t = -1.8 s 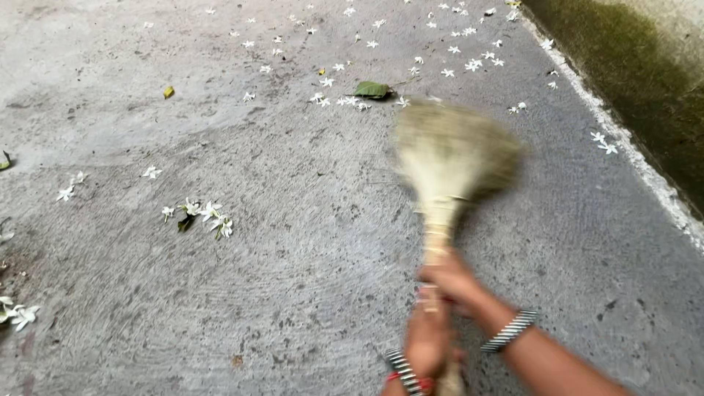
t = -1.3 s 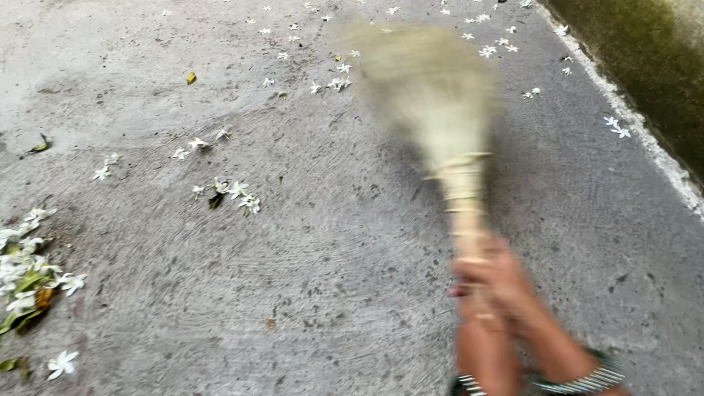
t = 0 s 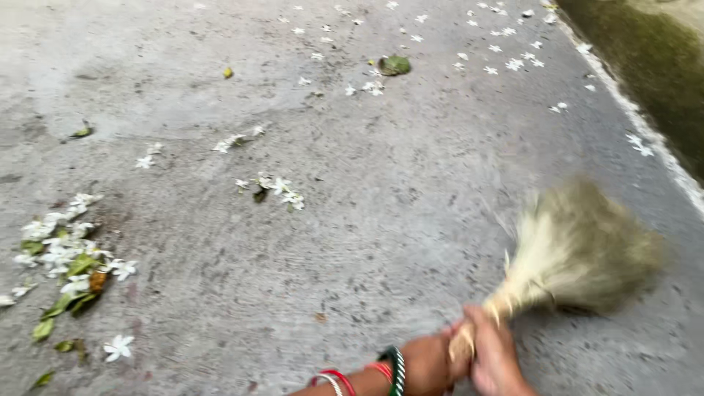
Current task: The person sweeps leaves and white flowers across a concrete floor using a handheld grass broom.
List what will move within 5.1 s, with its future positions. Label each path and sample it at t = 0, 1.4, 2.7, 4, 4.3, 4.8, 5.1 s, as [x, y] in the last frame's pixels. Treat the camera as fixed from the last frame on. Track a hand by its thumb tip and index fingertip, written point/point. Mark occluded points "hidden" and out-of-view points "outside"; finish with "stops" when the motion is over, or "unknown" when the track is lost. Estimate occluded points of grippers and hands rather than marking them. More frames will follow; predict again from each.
grass broom: [530, 284] [367, 220] [238, 183] [244, 153] [366, 203] [218, 167] [404, 165]
left hand: [481, 341]/[469, 351] [318, 319]/[319, 320] [258, 273]/[260, 274] [269, 267]/[254, 251] [349, 292]/[345, 284] [265, 263]/[264, 260] [364, 259]/[352, 247]
right hand: [467, 306]/[467, 311] [317, 280]/[319, 283] [232, 246]/[247, 230] [241, 215]/[255, 215] [354, 246]/[355, 252] [226, 232]/[237, 224] [383, 226]/[388, 233]

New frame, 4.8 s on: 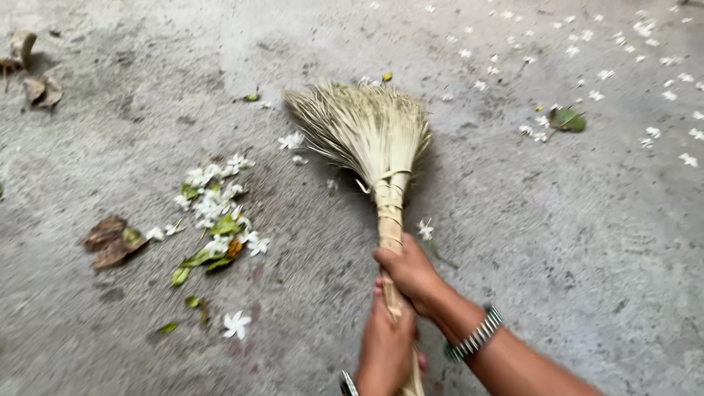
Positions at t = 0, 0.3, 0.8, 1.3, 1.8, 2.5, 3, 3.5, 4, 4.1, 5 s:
grass broom: [389, 183] [594, 252] [476, 196] [577, 211] outside outside outside outside outside outside outside
broad green leaf: [568, 120] [568, 120] [568, 120] [568, 120] [568, 120] outside outside stops
left hand: [409, 304]/[398, 295] [510, 342]/[490, 317] [450, 305]/[427, 293] [645, 320]/[594, 289] outside outside outside outside outside outside outside
right hand: [374, 252]/[383, 246] [534, 307]/[533, 316] [440, 255]/[444, 255] [584, 279]/[585, 279] outside outside outside outside outside outside outside

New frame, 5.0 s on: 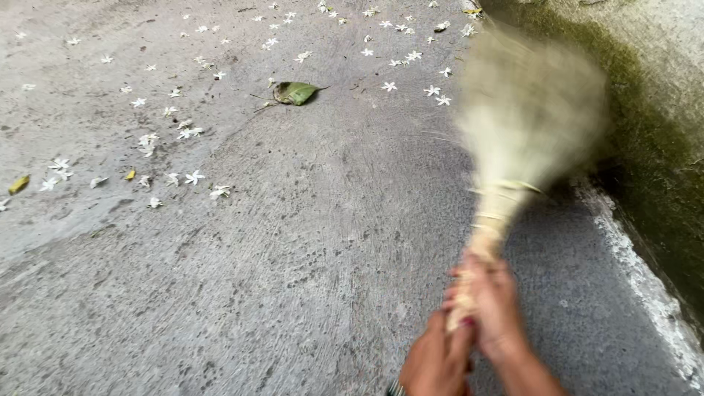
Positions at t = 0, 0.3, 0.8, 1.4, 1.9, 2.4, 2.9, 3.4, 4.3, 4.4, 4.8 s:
grass broom: [505, 189] [451, 201] [290, 192] [458, 178] [252, 210] [509, 194] [281, 212] [390, 204] [298, 209] [361, 179] [471, 191]
broad green leaf: [296, 92] [296, 92] [192, 107] [200, 107] [172, 114] stops
left hand: [466, 322]/[451, 314] [412, 297]/[406, 308] [320, 321]/[315, 325] [433, 253]/[426, 276] [289, 314]/[302, 324] [476, 282]/[459, 292] [290, 326]/[301, 336] [397, 364]/[377, 351] [334, 337]/[327, 336] [386, 315]/[366, 312] [453, 284]/[450, 297]
right hand: [469, 255]/[469, 256] [415, 247]/[412, 252] [281, 266]/[292, 255] [437, 210]/[433, 221] [254, 288]/[268, 269] [485, 225]/[479, 233] [270, 275]/[281, 265] [370, 294]/[376, 289] [294, 293]/[309, 274] [351, 262]/[365, 249] [442, 227]/[443, 234]

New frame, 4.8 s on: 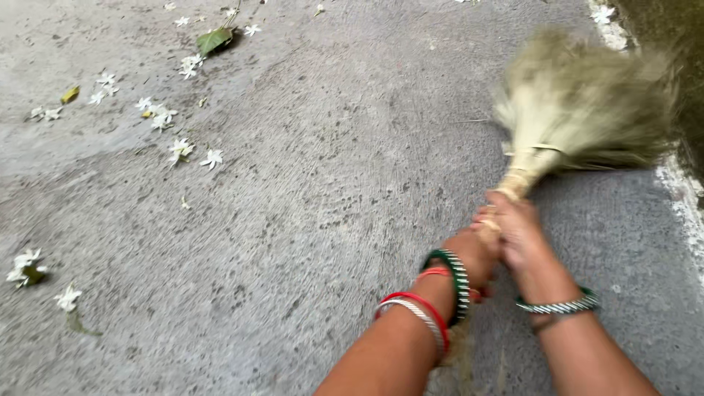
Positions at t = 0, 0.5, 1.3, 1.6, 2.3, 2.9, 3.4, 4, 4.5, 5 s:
grass broom: [533, 155] [310, 139] [467, 150] [300, 151] [41, 180] [177, 203] [31, 215] [88, 229] outside outside
left hand: [494, 251]/[487, 264] [318, 235]/[326, 248] [446, 240]/[446, 268] [306, 247]/[321, 259] [137, 327]/[157, 315] [134, 313]/[152, 312] [60, 367]/[74, 355] [48, 344]/[65, 348] outside outside
right hand: [489, 191]/[489, 199] [296, 206]/[304, 204] [429, 203]/[430, 209] [292, 223]/[299, 223] [28, 293]/[61, 264] [167, 260]/[177, 261] [0, 317]/[24, 304] [77, 285]/[91, 285] outside outside

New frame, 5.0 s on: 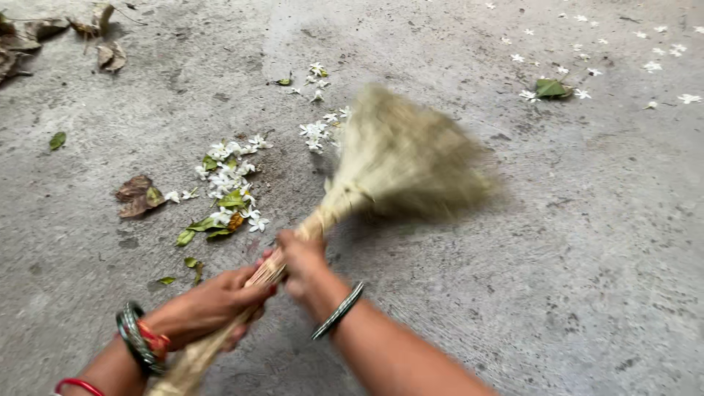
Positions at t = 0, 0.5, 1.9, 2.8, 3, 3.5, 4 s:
grass broom: [347, 196] [553, 319] [362, 149] [376, 149] [406, 140] [465, 199] [546, 109]
left hand: [273, 284]/[270, 295] [441, 370]/[441, 354] [367, 241]/[364, 246] [363, 233]/[360, 235] [393, 244]/[388, 241] [423, 281]/[416, 287] [521, 221]/[512, 224]
right hand: [276, 235]/[282, 238] [460, 315]/[461, 316] [338, 202]/[345, 201] [348, 192]/[354, 197] [376, 191]/[383, 195] [415, 240]/[418, 242] [506, 164]/[498, 179]

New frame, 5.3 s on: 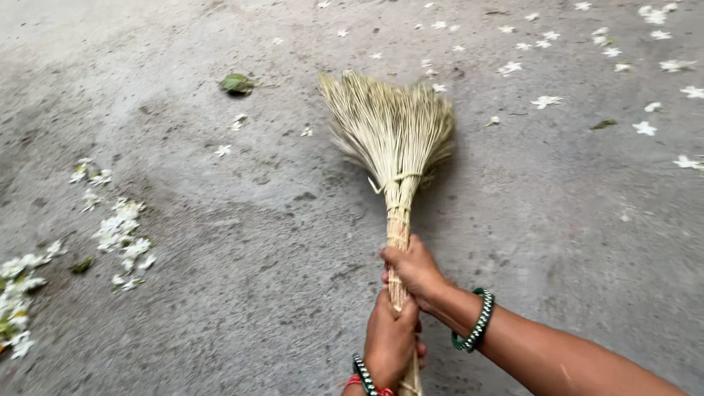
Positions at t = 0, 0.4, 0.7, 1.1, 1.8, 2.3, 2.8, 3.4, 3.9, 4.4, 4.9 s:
grass broom: [400, 185] outside outside [637, 202] [631, 221] [698, 157] [680, 217] [440, 156] outside [401, 185] [682, 283]
left hand: [412, 298]/[406, 297] [621, 361]/[599, 340] outside [619, 328]/[591, 320] [550, 298]/[533, 306] [647, 274]/[626, 273] [604, 285]/[585, 296] [450, 265]/[446, 276] [622, 342]/[584, 338] [391, 299]/[391, 310] [553, 386]/[531, 367]
right hand: [384, 252]/[392, 247] [621, 285]/[628, 288] [685, 353]/[672, 359] [591, 260]/[595, 263] [567, 250]/[561, 255] [636, 222]/[638, 217] [612, 242]/[607, 248] [418, 232]/[432, 213] [611, 300]/[623, 303] [372, 264]/[389, 242] [571, 320]/[589, 324]

